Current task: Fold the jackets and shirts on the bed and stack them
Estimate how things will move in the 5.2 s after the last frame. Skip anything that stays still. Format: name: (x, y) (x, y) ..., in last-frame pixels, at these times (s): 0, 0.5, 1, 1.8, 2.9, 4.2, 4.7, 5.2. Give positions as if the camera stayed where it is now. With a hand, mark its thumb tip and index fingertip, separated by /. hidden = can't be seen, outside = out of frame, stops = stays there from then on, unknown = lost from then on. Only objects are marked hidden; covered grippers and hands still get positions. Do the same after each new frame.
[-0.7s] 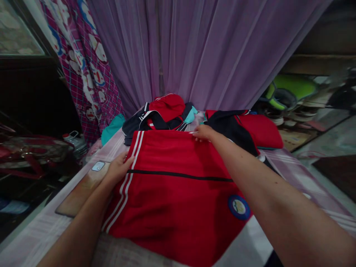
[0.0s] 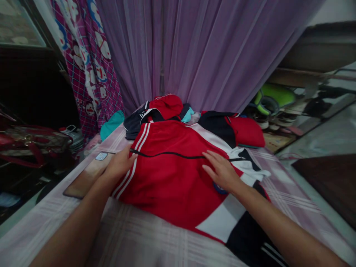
red, white and navy zip jacket: (182, 162) (185, 165) (188, 170) (187, 176) (179, 168) (176, 166) (186, 171) (191, 176)
left hand: (136, 155)/(135, 146) (134, 170)/(126, 156) (122, 170)/(119, 162) (134, 213)/(140, 205) (124, 169)/(124, 163) (121, 178)/(118, 168) (135, 213)/(142, 200) (121, 203)/(131, 203)
right hand: (204, 166)/(202, 154) (224, 188)/(220, 176) (212, 232)/(206, 231) (238, 247)/(224, 236) (169, 148)/(167, 142) (173, 161)/(170, 150) (243, 247)/(231, 224) (278, 263)/(249, 244)

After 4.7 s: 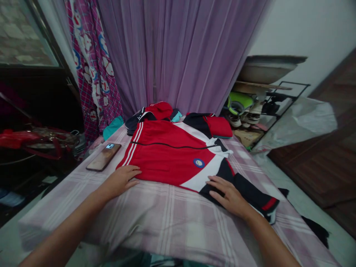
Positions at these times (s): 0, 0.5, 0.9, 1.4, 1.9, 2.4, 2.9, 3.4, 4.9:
red, white and navy zip jacket: (172, 151) (176, 153) (177, 153) (176, 152) (177, 153) (179, 149) (176, 148) (177, 148) (178, 156)
left hand: (138, 180)/(142, 173) (127, 174)/(134, 176) (126, 176)/(137, 172) (132, 179)/(138, 177) (133, 174)/(139, 171) (144, 147)/(142, 143) (138, 152)/(134, 153) (137, 149)/(134, 150) (147, 160)/(146, 160)
right hand: (210, 192)/(204, 184) (229, 197)/(215, 193) (228, 175)/(229, 177) (247, 179)/(244, 175) (241, 203)/(234, 197) (226, 143)/(218, 136) (234, 170)/(235, 164) (228, 120)/(231, 106) (226, 168)/(224, 167)

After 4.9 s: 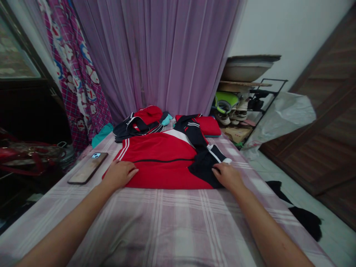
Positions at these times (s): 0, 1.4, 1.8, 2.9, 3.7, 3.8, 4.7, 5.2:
left hand: (134, 168)/(134, 168) (173, 141)/(170, 139) (193, 150)/(190, 143) (126, 161)/(132, 162) (140, 162)/(144, 157) (150, 165)/(151, 158) (124, 168)/(124, 161) (125, 169)/(124, 164)
right hand: (215, 168)/(213, 167) (212, 159)/(212, 155) (212, 159)/(213, 155) (229, 182)/(224, 179) (176, 159)/(173, 152) (161, 167)/(161, 158) (213, 170)/(212, 166) (219, 172)/(220, 167)

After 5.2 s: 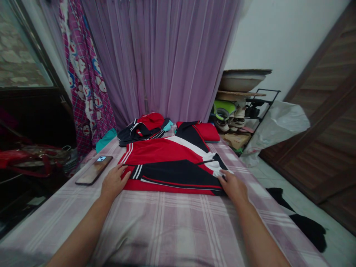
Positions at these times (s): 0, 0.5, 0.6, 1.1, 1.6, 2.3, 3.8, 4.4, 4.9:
left hand: (129, 171)/(128, 167) (138, 171)/(140, 165) (149, 175)/(151, 167) (149, 177)/(150, 168) (146, 175)/(147, 169) (144, 177)/(146, 170) (153, 174)/(154, 168) (167, 178)/(165, 168) (151, 178)/(152, 167)
right hand: (218, 176)/(219, 171) (196, 168)/(196, 157) (183, 169)/(182, 157) (183, 178)/(182, 169) (190, 177)/(189, 168) (206, 152)/(210, 143) (188, 175)/(187, 167) (187, 175)/(186, 168) (180, 174)/(179, 165)

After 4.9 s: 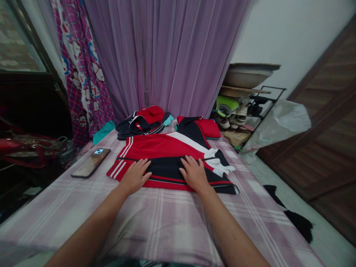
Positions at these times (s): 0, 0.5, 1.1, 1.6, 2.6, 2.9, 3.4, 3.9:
red, white and navy zip jacket: (167, 159) (168, 159) (169, 160) (169, 159) (170, 160) (168, 158) (169, 159) (177, 161)
left hand: (150, 173)/(151, 162) (150, 173)/(151, 162) (150, 174)/(151, 163) (138, 166)/(139, 159) (121, 164)/(114, 159) (122, 163)/(116, 159) (122, 162)/(117, 155) (121, 160)/(123, 161)
right hand: (179, 170)/(179, 160) (199, 169)/(196, 164) (192, 171)/(188, 163) (187, 176)/(184, 169) (187, 176)/(184, 169) (205, 165)/(202, 162) (214, 157)/(217, 158) (224, 162)/(227, 162)

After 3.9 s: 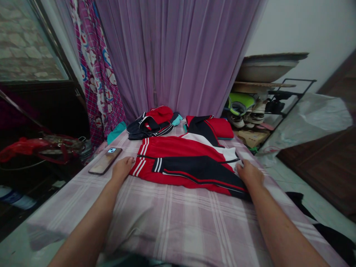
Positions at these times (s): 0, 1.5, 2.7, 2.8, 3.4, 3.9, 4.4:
right hand: (238, 163)/(241, 163) (234, 158)/(239, 157) (201, 138)/(203, 133) (201, 139)/(203, 133) (201, 127)/(207, 121) (204, 116)/(207, 115) (193, 128)/(192, 123)

